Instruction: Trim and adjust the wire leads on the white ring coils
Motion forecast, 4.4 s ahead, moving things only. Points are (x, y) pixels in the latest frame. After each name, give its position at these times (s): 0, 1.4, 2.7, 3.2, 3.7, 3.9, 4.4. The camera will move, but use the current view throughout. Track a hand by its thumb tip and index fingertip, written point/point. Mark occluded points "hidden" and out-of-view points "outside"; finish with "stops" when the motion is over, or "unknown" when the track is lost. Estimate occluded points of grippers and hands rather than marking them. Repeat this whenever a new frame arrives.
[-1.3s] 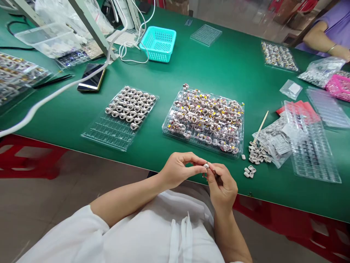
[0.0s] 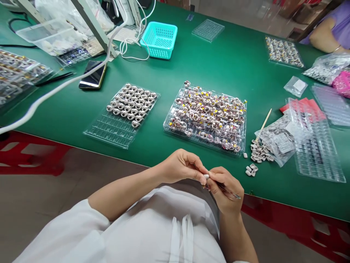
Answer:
metal tweezers: (227, 191) (222, 181) hidden (233, 170) (214, 170) (213, 169) (219, 168)
left hand: (208, 184)/(206, 175) (209, 174)/(211, 171) (205, 179)/(209, 172) (203, 178)/(213, 180) (203, 177)/(215, 181) (201, 177)/(216, 183) (202, 169)/(214, 169)
right hand: (208, 181)/(208, 177) (209, 174)/(210, 169) (213, 177)/(205, 173) (220, 169)/(214, 164) (205, 180)/(201, 177) (205, 178)/(199, 177) (210, 172)/(207, 174)

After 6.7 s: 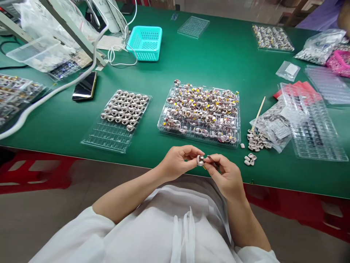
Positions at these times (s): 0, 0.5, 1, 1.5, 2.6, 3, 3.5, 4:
metal tweezers: (214, 164) (213, 164) (212, 169) (213, 168) (210, 156) (209, 157) (213, 168) (209, 175)
right hand: (206, 164)/(205, 163) (206, 165)/(205, 163) (206, 168)/(202, 165) (206, 165)/(204, 165) (204, 160)/(202, 161) (203, 161)/(202, 163) (204, 166)/(199, 164) (203, 170)/(197, 164)

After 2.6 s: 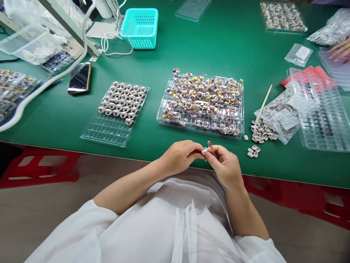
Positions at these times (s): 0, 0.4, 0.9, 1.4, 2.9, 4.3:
white ring coil with wire leads: (205, 152) (203, 153) (202, 150) (200, 154) (199, 146) (197, 146)
metal tweezers: (212, 149) (211, 150) (215, 161) (211, 167) (234, 159) (226, 162)
left hand: (202, 154)/(204, 155) (200, 157)/(203, 156) (203, 154)/(201, 151) (200, 152)/(202, 149) (203, 144)/(203, 141) (201, 143)/(200, 141)
right hand: (206, 153)/(204, 154) (205, 154)/(204, 156) (206, 158)/(201, 156) (205, 162)/(199, 157) (232, 158)/(227, 153) (218, 162)/(216, 158)

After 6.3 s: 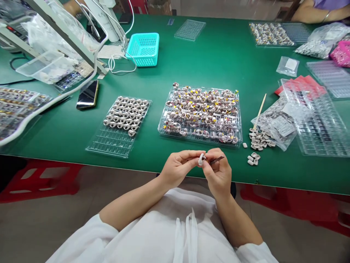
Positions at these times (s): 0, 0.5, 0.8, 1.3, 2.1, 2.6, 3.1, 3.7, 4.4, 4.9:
white ring coil with wire leads: (201, 159) (201, 163) (201, 162) (201, 164) (201, 164) (201, 161) (202, 161) (204, 158) (203, 163) (203, 166)
left hand: (203, 160)/(205, 154) (203, 162)/(204, 156) (203, 163)/(204, 157) (203, 164)/(205, 160) (207, 164)/(208, 158) (204, 159)/(205, 157) (200, 160)/(205, 158) (202, 160)/(204, 153) (201, 161)/(206, 159) (201, 164)/(204, 162)
right hand: (203, 161)/(205, 159) (204, 161)/(206, 161) (204, 162)/(208, 163) (204, 165)/(209, 164) (203, 162)/(207, 164) (208, 166)/(207, 163) (205, 164)/(205, 167) (208, 161)/(206, 163) (206, 165)/(204, 168) (205, 166)/(203, 170)

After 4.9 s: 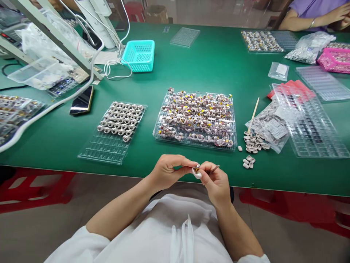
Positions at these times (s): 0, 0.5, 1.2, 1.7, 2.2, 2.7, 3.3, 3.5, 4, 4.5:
metal tweezers: (212, 171) (215, 167) (213, 170) (209, 172) (207, 187) (214, 194) (221, 201) (216, 201) (213, 203) (212, 200)
left hand: (195, 170)/(198, 167) (197, 174)/(200, 170) (199, 171)/(198, 168) (199, 169)/(198, 166) (198, 168)/(198, 166) (200, 169)/(200, 168) (201, 169)/(200, 169) (202, 169)/(201, 167) (204, 170)/(202, 169) (204, 170)/(203, 169)
right hand: (199, 171)/(198, 175) (199, 172)/(203, 170) (200, 171)/(200, 169) (199, 172)/(198, 165) (202, 173)/(197, 169) (202, 175)/(200, 173) (206, 178)/(204, 172) (204, 178)/(202, 173) (205, 180)/(201, 176) (205, 179)/(201, 177)

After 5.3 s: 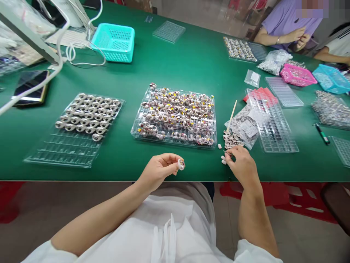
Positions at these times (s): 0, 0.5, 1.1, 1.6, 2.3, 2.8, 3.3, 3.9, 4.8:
white ring coil with wire leads: (181, 164) (179, 163) (177, 161) (180, 164) (183, 166) (181, 166) (181, 168) (181, 168) (185, 171)
metal tweezers: (195, 180) (197, 171) (193, 162) (194, 164) (199, 166) (197, 165) (197, 167) (192, 163) (196, 169)
small white plastic cap: (223, 157) (187, 166) (185, 162) (184, 166) stops
left hand: (183, 164)/(183, 164) (181, 161)/(181, 160) (181, 159)/(177, 157) unknown
right hand: (229, 154)/(227, 155) (188, 172)/(186, 170) (181, 165)/(184, 161) (181, 171)/(183, 164) (188, 169)/(186, 168) (187, 168)/(185, 165) (187, 169)/(185, 166) (185, 167)/(182, 165) (187, 170)/(182, 164)

